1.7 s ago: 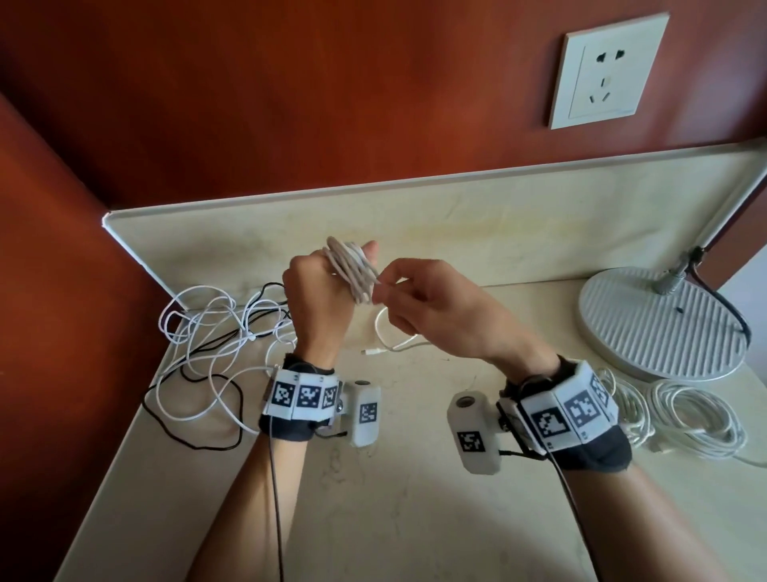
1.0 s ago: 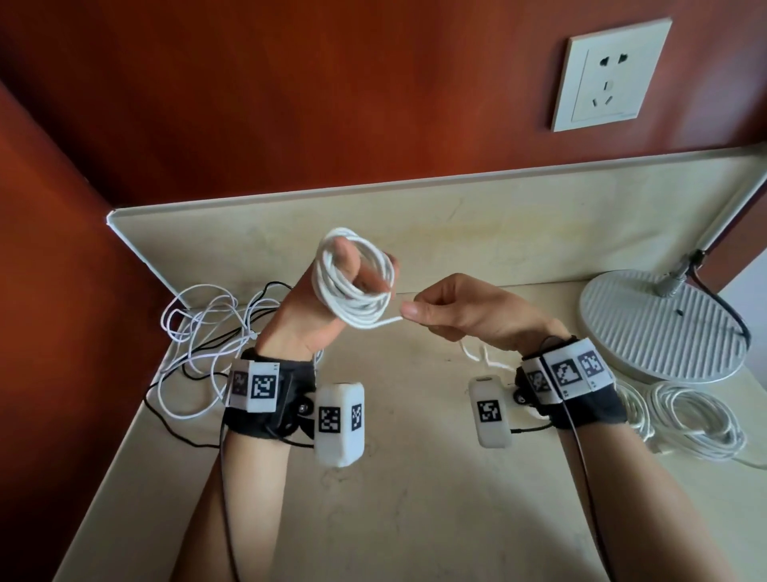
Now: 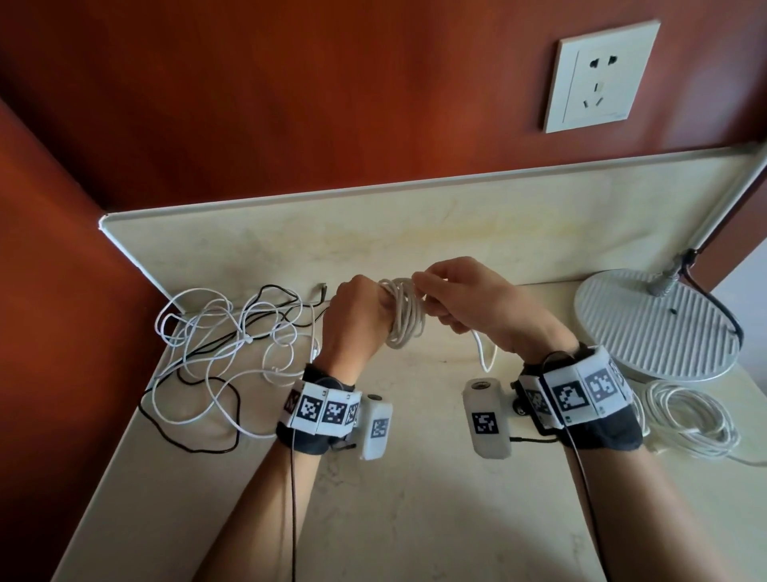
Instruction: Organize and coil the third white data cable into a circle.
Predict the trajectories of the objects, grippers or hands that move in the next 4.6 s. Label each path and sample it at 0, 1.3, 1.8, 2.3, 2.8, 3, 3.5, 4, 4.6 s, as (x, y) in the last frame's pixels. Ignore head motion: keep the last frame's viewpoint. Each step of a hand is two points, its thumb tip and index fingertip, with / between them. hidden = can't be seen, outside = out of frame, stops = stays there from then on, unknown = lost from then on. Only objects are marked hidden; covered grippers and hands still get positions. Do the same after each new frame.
white data cable: (404, 312) (360, 294) (409, 344) (394, 298) (351, 270) (342, 266) (333, 262) (356, 277) (374, 283)
left hand: (393, 300)/(382, 324) (364, 255)/(404, 283) (408, 327)/(418, 335) (387, 282)/(380, 294) (374, 249)/(351, 287) (349, 240)/(370, 247) (313, 216)/(366, 230) (360, 227)/(411, 261) (384, 237)/(426, 277)
right hand: (420, 276)/(423, 305) (401, 330)/(448, 337) (427, 306)/(451, 320) (413, 270)/(415, 300) (376, 277)/(382, 313) (371, 283)/(368, 320) (377, 281)/(421, 312) (397, 273)/(397, 277) (416, 241)/(419, 252)

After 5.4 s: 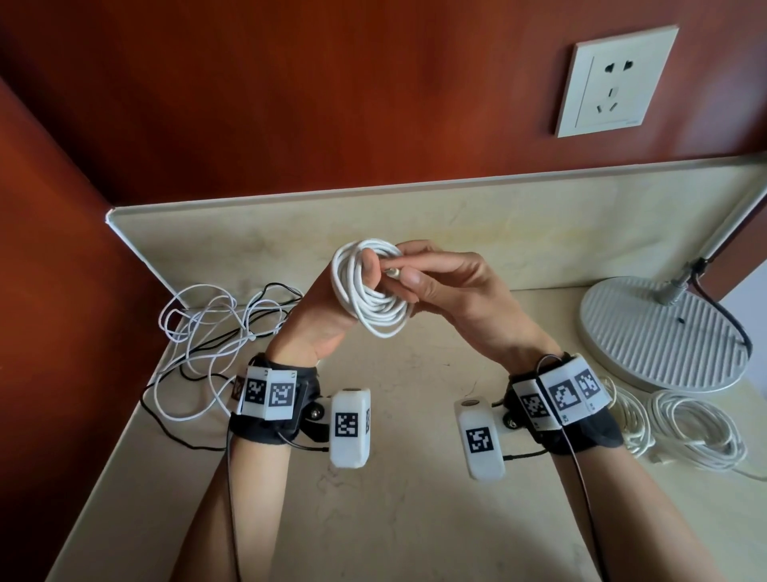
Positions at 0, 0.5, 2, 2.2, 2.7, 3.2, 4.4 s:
white data cable: (369, 290) (376, 295) (418, 294) (425, 293) (424, 275) (440, 276) (466, 255)
left hand: (376, 245)/(425, 285) (402, 258)/(426, 291) (403, 281)/(432, 280) (415, 276)/(449, 274) (353, 242)/(382, 262) (346, 245)/(372, 260) (311, 291)/(333, 310)
right hand: (406, 275)/(387, 264) (403, 282)/(397, 273) (412, 267)/(396, 247) (420, 271)/(404, 262) (436, 267)/(429, 270) (457, 275)/(445, 282) (464, 255)/(459, 268)

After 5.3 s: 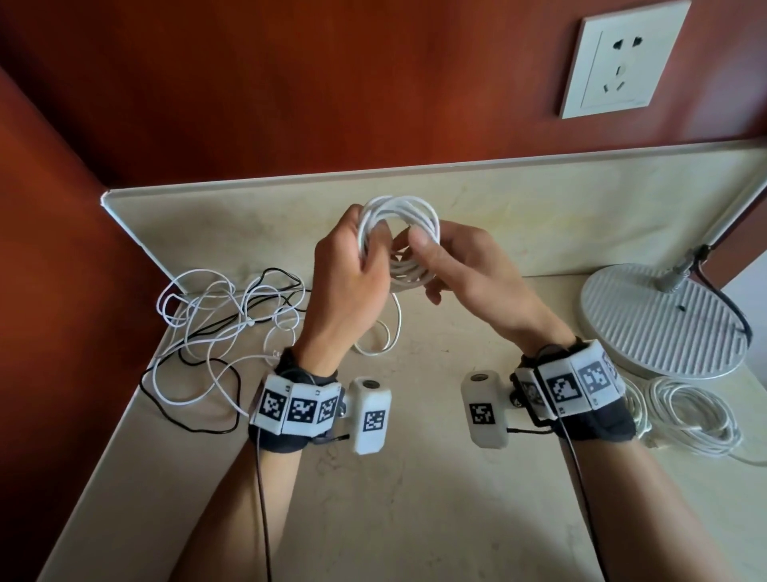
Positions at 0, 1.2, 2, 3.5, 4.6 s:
white data cable: (399, 238) (360, 238) (355, 246) (393, 255) (403, 250)
left hand: (377, 220)/(391, 229) (353, 218)/(364, 227) (367, 239)/(380, 239) (393, 251)/(386, 234) (384, 242)/(389, 222)
right hand: (411, 224)/(397, 253) (420, 254)/(412, 273) (439, 235)/(432, 245) (397, 260)/(409, 269) (406, 247)/(422, 248)

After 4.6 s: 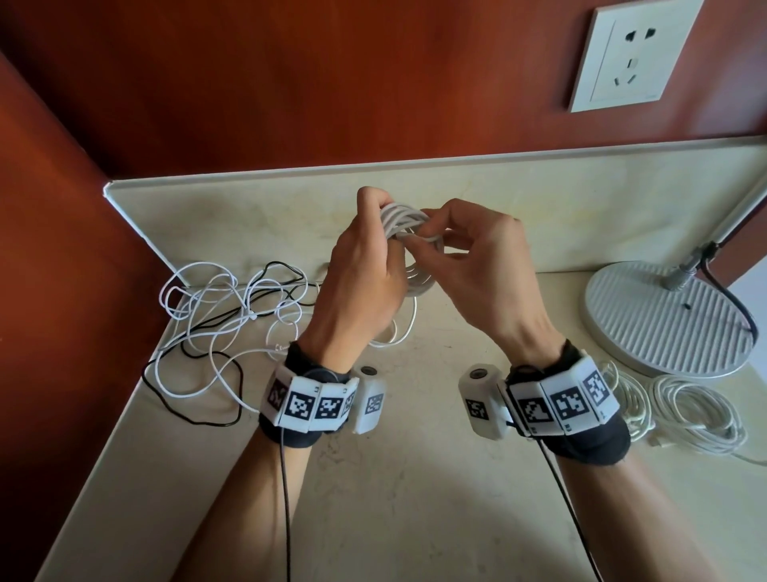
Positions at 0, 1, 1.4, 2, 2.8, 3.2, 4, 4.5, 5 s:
white data cable: (407, 244) (418, 282) (421, 300) (406, 317) (388, 302) (386, 285) (391, 292) (383, 283) (383, 279)
left hand: (389, 236)/(394, 216) (402, 263)/(401, 241) (394, 276)/(427, 244) (377, 279)/(401, 245) (369, 263)/(370, 253) (387, 253)/(363, 257) (401, 269)/(386, 240) (368, 264)/(381, 251) (378, 253)/(371, 236)
right hand: (411, 241)/(427, 242) (414, 267)/(418, 259) (410, 280)/(424, 267) (405, 294)/(415, 278) (385, 272)/(387, 272) (406, 245)/(392, 250) (406, 280)/(405, 271) (418, 278)/(452, 291) (416, 256)/(423, 283)

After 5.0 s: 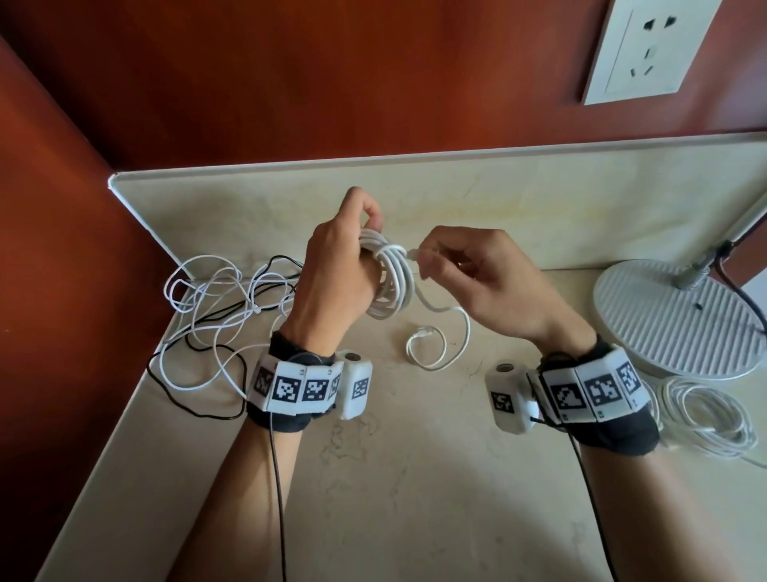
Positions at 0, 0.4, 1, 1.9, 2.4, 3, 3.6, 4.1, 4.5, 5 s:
white data cable: (388, 275) (385, 269) (356, 257) (396, 326) (399, 330) (374, 265) (337, 240) (326, 239) (331, 239) (311, 239)
left hand: (384, 249)/(376, 231) (378, 243)/(373, 234) (325, 213)/(328, 241) (417, 295)/(403, 295) (397, 290)/(384, 290) (347, 213)/(350, 252) (323, 232)/(346, 230) (301, 245)/(328, 234) (310, 220)/(335, 223) (291, 241)/(312, 229)
right hand: (421, 253)/(428, 280) (411, 255)/(403, 266) (407, 271)/(394, 279) (429, 292)/(442, 302) (447, 279)/(414, 283) (408, 284)/(399, 273) (404, 289)/(386, 270) (427, 258)/(399, 260) (421, 272)/(412, 275) (404, 291)/(389, 298)

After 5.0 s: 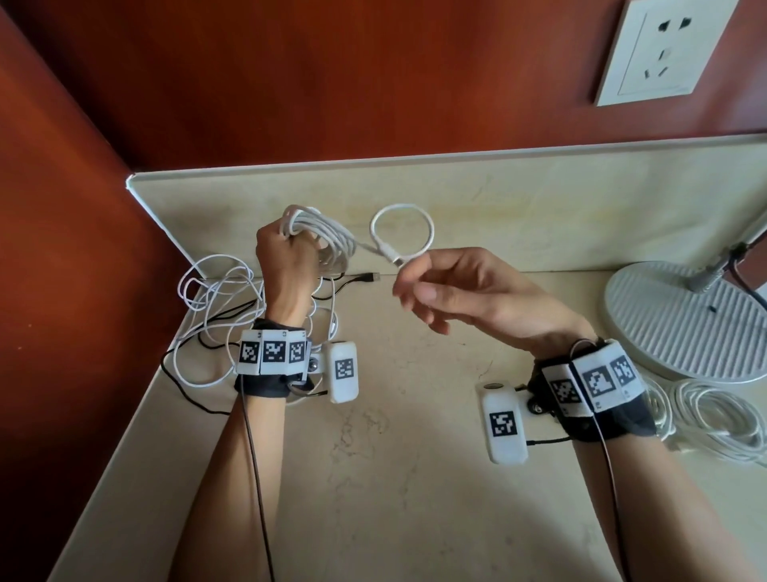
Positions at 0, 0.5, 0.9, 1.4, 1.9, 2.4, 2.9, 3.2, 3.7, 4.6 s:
white data cable: (324, 239) (369, 258) (370, 261) (318, 231) (378, 307) (445, 339) (435, 315) (458, 324) (437, 313) (420, 296)
left hand: (303, 241)/(324, 229) (368, 240)/(374, 241) (363, 220)/(354, 236) (309, 174)/(332, 208) (393, 272)/(394, 287) (455, 295)/(434, 307) (451, 290)/(454, 282) (477, 280)/(462, 272) (406, 285)/(434, 262) (404, 261)/(421, 260)
right hand: (417, 290)/(402, 297) (409, 263)/(405, 222) (409, 258)/(407, 276) (400, 299)/(460, 339) (426, 291)/(474, 291) (457, 254)/(440, 276) (478, 219)/(467, 225) (477, 210)/(473, 215) (441, 251)/(428, 252) (416, 251)/(420, 246)

